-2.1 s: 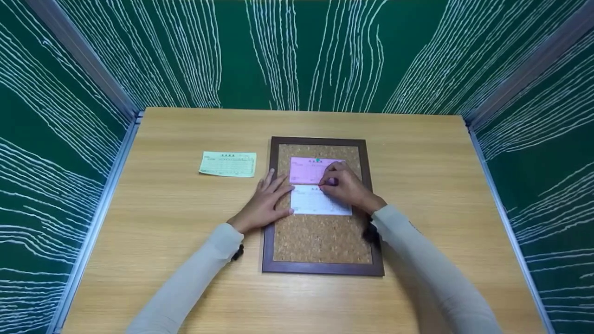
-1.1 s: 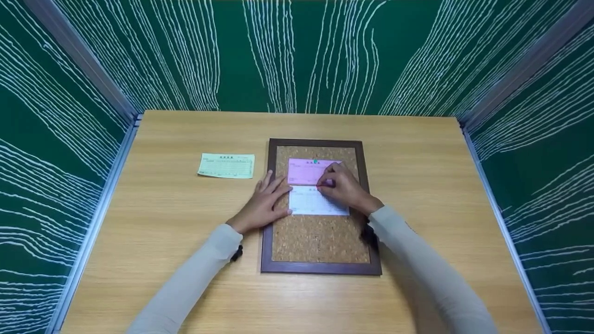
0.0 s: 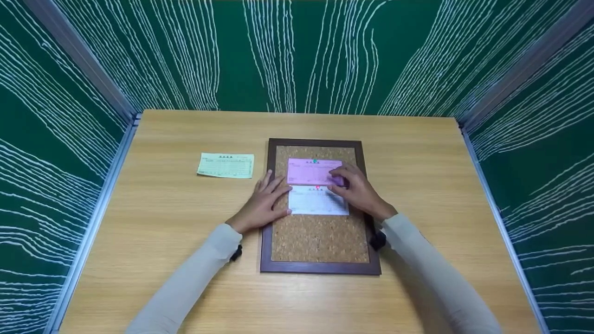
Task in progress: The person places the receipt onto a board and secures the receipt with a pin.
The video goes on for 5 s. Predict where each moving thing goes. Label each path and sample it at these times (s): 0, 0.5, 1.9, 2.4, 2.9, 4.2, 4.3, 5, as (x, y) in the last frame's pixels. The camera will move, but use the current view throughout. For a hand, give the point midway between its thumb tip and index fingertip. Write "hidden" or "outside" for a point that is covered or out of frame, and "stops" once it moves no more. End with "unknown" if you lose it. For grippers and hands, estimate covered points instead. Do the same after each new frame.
right hand: (340, 179) (350, 178) (368, 180) (373, 179) stops

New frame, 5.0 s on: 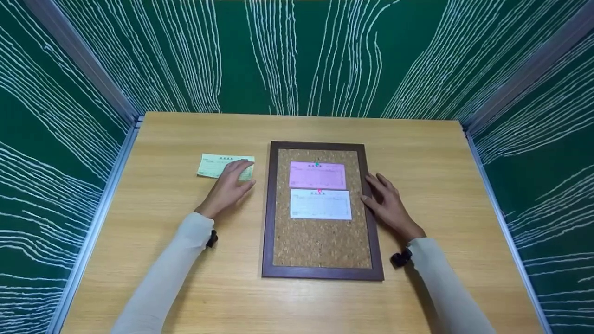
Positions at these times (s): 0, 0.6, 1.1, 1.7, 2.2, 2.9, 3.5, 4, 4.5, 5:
left hand: (266, 170) (252, 162) (240, 157) (227, 153) (218, 154) (216, 156) (215, 160) stops

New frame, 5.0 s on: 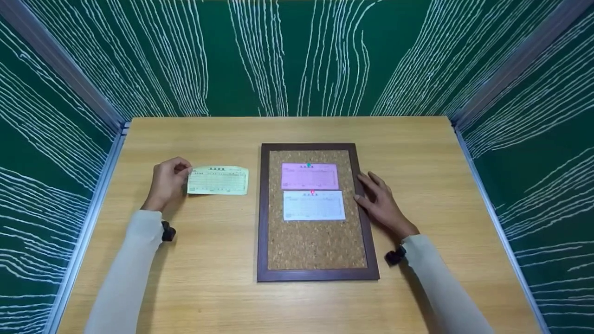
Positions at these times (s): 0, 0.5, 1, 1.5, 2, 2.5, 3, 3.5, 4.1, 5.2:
green paper receipt: (218, 180) (220, 178) (224, 177) (231, 176) (235, 177) (238, 180) (243, 186) (245, 189) (248, 192) (259, 197)
left hand: (203, 167) (204, 166) (207, 166) (214, 165) (217, 167) (220, 169) (225, 175) (227, 178) (230, 181) (239, 186)

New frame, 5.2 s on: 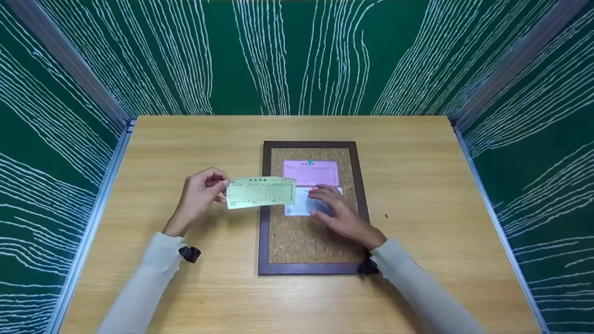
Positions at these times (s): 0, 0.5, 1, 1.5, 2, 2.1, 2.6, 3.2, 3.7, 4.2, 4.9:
green paper receipt: (261, 192) (267, 195) (272, 197) (281, 200) (291, 202) (294, 203) (302, 206) (308, 212) (312, 217) (316, 222) (318, 227)
left hand: (241, 181) (247, 184) (253, 185) (260, 188) (270, 190) (274, 191) (283, 194) (289, 199) (294, 204) (297, 209) (301, 215)
right hand: (321, 203) (312, 206) (314, 207) (323, 209) (332, 211) (335, 212) (344, 216) (350, 224) (352, 229) (356, 234) (359, 241)

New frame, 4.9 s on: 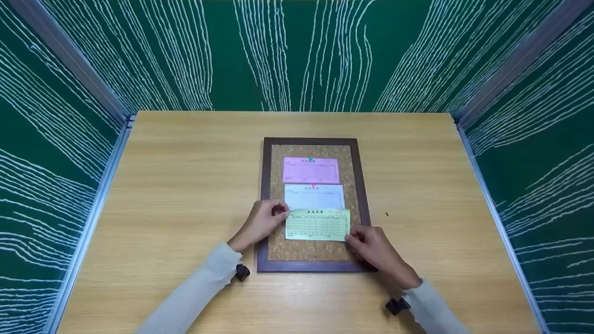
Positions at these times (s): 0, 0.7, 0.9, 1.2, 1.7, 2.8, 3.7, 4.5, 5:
left hand: (301, 212) (300, 214) (299, 215) (299, 215) (299, 213) (302, 215) (302, 225) stops

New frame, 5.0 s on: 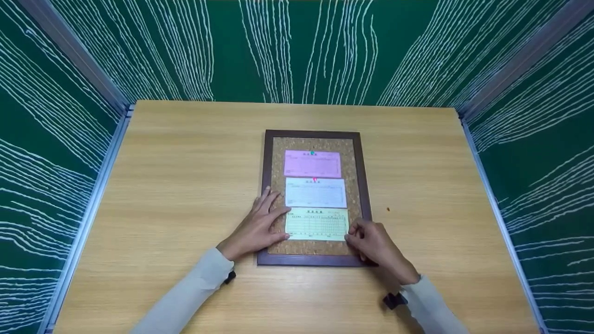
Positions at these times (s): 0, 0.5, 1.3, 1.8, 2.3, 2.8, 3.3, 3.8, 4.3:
right hand: (359, 235) (360, 232) (386, 212) (394, 207) (398, 206) stops

